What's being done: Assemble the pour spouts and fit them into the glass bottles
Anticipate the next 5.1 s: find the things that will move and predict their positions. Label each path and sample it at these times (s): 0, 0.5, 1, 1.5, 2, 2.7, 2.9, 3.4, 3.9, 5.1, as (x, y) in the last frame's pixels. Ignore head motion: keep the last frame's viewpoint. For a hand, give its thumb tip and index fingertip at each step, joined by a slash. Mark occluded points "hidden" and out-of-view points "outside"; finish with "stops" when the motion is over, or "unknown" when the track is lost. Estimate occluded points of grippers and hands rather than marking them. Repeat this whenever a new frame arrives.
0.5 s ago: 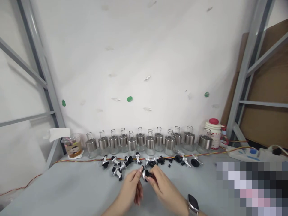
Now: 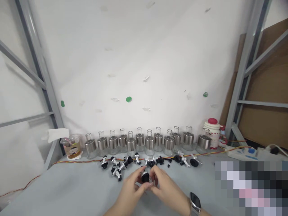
silver pour spout: (145, 175) (149, 183) (148, 182) (149, 178) (148, 180) (138, 169) (139, 172) (149, 180) (148, 180) (142, 180)
black rubber stopper: (145, 178) (149, 188) (148, 185) (149, 183) (148, 185) (135, 175) (139, 178) (148, 189) (147, 188) (140, 187)
small black cap: (169, 166) (169, 166) (169, 166) (169, 166) (169, 166) (169, 163) (165, 160) (149, 170) hidden hidden
left hand: (149, 183)/(147, 169) (148, 192)/(152, 186) (148, 188)/(149, 187) (148, 187)/(150, 179) (148, 185)/(149, 183) (142, 172)/(138, 161) (144, 174)/(143, 168) (148, 177)/(153, 181) (146, 175)/(153, 181) (145, 171)/(148, 177)
right hand: (151, 185)/(151, 180) (148, 200)/(152, 195) (146, 197)/(153, 192) (149, 189)/(155, 189) (146, 193)/(152, 195) (168, 164)/(168, 164) (167, 162)/(166, 164) (151, 169)/(146, 168) (150, 170)/(146, 171) (184, 163)/(182, 163)

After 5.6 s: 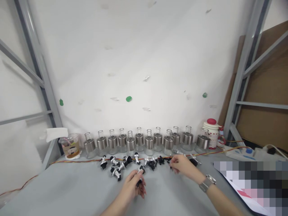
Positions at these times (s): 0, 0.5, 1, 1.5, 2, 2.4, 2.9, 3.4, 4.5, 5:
silver pour spout: (140, 176) (143, 177) (144, 178) (143, 179) (144, 180) (146, 187) (145, 186) (145, 185) (146, 189) (145, 189)
black rubber stopper: (139, 183) (140, 187) (140, 190) hidden hidden hidden hidden hidden (142, 197) (140, 195)
black spout lever: (171, 166) (153, 180) (149, 177) (148, 177) (150, 179) (148, 185) stops
left hand: (144, 170)/(142, 179) (151, 181)/(151, 178) (151, 182)/(148, 183) (151, 180)/(146, 185) (149, 185)/(147, 182) (150, 187)/(151, 187) (149, 188)/(149, 188) (148, 184)/(149, 187) (146, 178)/(143, 185) (147, 177)/(143, 184)
right hand: (171, 163)/(171, 166) (154, 172)/(155, 173) (153, 173)/(149, 168) (153, 164)/(151, 170) (150, 172)/(156, 182) (149, 179)/(154, 187) (153, 178)/(157, 185) (151, 176)/(155, 184) (152, 178)/(153, 188) (151, 179)/(153, 189)

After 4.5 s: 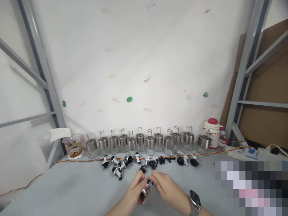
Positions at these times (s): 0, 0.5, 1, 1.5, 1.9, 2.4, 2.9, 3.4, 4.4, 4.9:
silver pour spout: (146, 188) (145, 188) (132, 177) (115, 176) (102, 175) stops
black rubber stopper: (142, 195) (141, 193) (123, 188) (109, 184) (98, 181) stops
black spout lever: (150, 182) (149, 182) (134, 175) (117, 172) (105, 170) stops
black rubber stopper: (143, 169) (143, 169) (143, 169) (143, 169) (139, 168) (135, 166) hidden hidden hidden (131, 171)
black rubber stopper: (153, 164) (153, 164) (153, 164) (153, 164) (152, 164) (161, 165) hidden hidden (156, 178) (151, 171)
silver pour spout: (185, 160) (185, 160) (185, 160) (185, 160) (185, 160) (185, 160) hidden hidden (139, 171) (144, 179)
left hand: (147, 177)/(144, 184) (147, 176)/(144, 183) (142, 168)/(134, 175) (115, 160)/(112, 159) (139, 176)/(148, 167) (139, 173)/(143, 164) (139, 176)/(144, 168) (140, 177)/(145, 170) (140, 167)/(141, 168) (143, 170)/(145, 174)
right hand: (152, 177)/(153, 187) (152, 178)/(154, 188) (157, 164)/(154, 177) (159, 160)/(156, 169) (157, 167)/(152, 161) (160, 164)/(158, 158) (175, 156)/(179, 157) (181, 156)/(185, 159) (153, 170)/(146, 167) (152, 173)/(150, 166)

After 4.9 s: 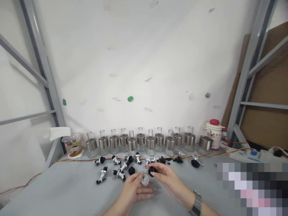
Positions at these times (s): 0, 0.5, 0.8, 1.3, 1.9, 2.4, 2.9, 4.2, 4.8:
black rubber stopper: (152, 172) (147, 179) (145, 177) (146, 178) (143, 176) (146, 180) (148, 183) (141, 176) (138, 179)
silver pour spout: (145, 179) (143, 178) (141, 176) (143, 177) (141, 173) (146, 175) (148, 178) (146, 179) (141, 173)
small black cap: hidden hidden hidden (169, 163) (169, 163) (169, 163) (169, 163) (166, 162) (156, 163)
left hand: (143, 171)/(145, 175) (141, 166)/(146, 173) (150, 177)/(149, 175) (150, 181)/(150, 173) (147, 178)/(146, 171) (150, 185)/(151, 179) (153, 188)/(154, 185) (147, 174)/(146, 179) (142, 170)/(144, 167)
right hand: (153, 174)/(150, 166) (151, 183)/(147, 175) (151, 182)/(146, 175) (153, 183)/(149, 180) (150, 190)/(150, 165) (150, 202)/(148, 176) (149, 202)/(153, 192) (167, 164)/(168, 164) (158, 162)/(157, 166)

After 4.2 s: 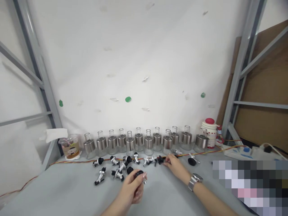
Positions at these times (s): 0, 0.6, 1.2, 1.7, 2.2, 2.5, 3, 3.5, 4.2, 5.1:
black rubber stopper: (139, 175) (136, 179) (144, 194) (143, 195) (143, 199) (145, 205) (136, 178) (137, 174) hidden hidden
silver pour spout: (144, 178) (140, 172) (145, 183) (145, 183) (146, 187) (148, 190) (136, 170) (137, 166) (143, 182) (146, 180)
small black cap: (164, 161) (154, 162) (148, 173) hidden hidden hidden hidden hidden hidden hidden
black spout lever: (156, 163) (156, 163) (156, 163) (156, 163) (156, 163) (156, 163) (156, 164) (154, 165) (146, 179) (148, 178)
left hand: (145, 174)/(144, 179) (140, 169)/(142, 166) (146, 187)/(147, 170) (145, 188)/(148, 171) (147, 190)/(150, 173) (149, 199)/(150, 175) (140, 169)/(139, 167) (136, 165)/(143, 167) (149, 185)/(149, 182) (146, 179)/(148, 189)
right hand: (165, 163)/(166, 163) (155, 161)/(155, 165) (148, 171)/(151, 177) (148, 171)/(151, 176) (149, 177)/(148, 173) (148, 184)/(148, 178) (160, 165)/(154, 165) (155, 165)/(157, 168) (149, 173)/(153, 177) (149, 171)/(153, 177)

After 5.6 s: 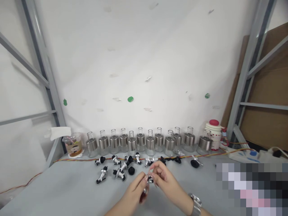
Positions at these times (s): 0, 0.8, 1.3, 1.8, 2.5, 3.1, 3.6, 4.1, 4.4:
silver pour spout: (148, 181) (132, 179) (121, 174) (112, 170) stops
black spout lever: (151, 179) (135, 177) hidden hidden (113, 165) stops
silver pour spout: (152, 160) (152, 160) (152, 160) (152, 160) (155, 165) (138, 171) (138, 173) (142, 177) (146, 181)
small black cap: hidden hidden hidden hidden hidden hidden (165, 164) (162, 158) (159, 160)
left hand: (149, 177)/(149, 186) (145, 173)/(137, 183) (113, 158)/(112, 157) (132, 173)/(135, 166) (138, 170)/(139, 164) (143, 170)/(143, 170) (145, 174)/(144, 171) (150, 184)/(149, 177) (154, 189)/(151, 180)
right hand: (151, 172)/(151, 171) (158, 164)/(155, 161) (162, 158)/(161, 159) (160, 167)/(154, 157) (154, 169)/(157, 166) (156, 170)/(152, 158) (165, 164)/(167, 165) (162, 159)/(162, 160) (161, 159)/(159, 166)

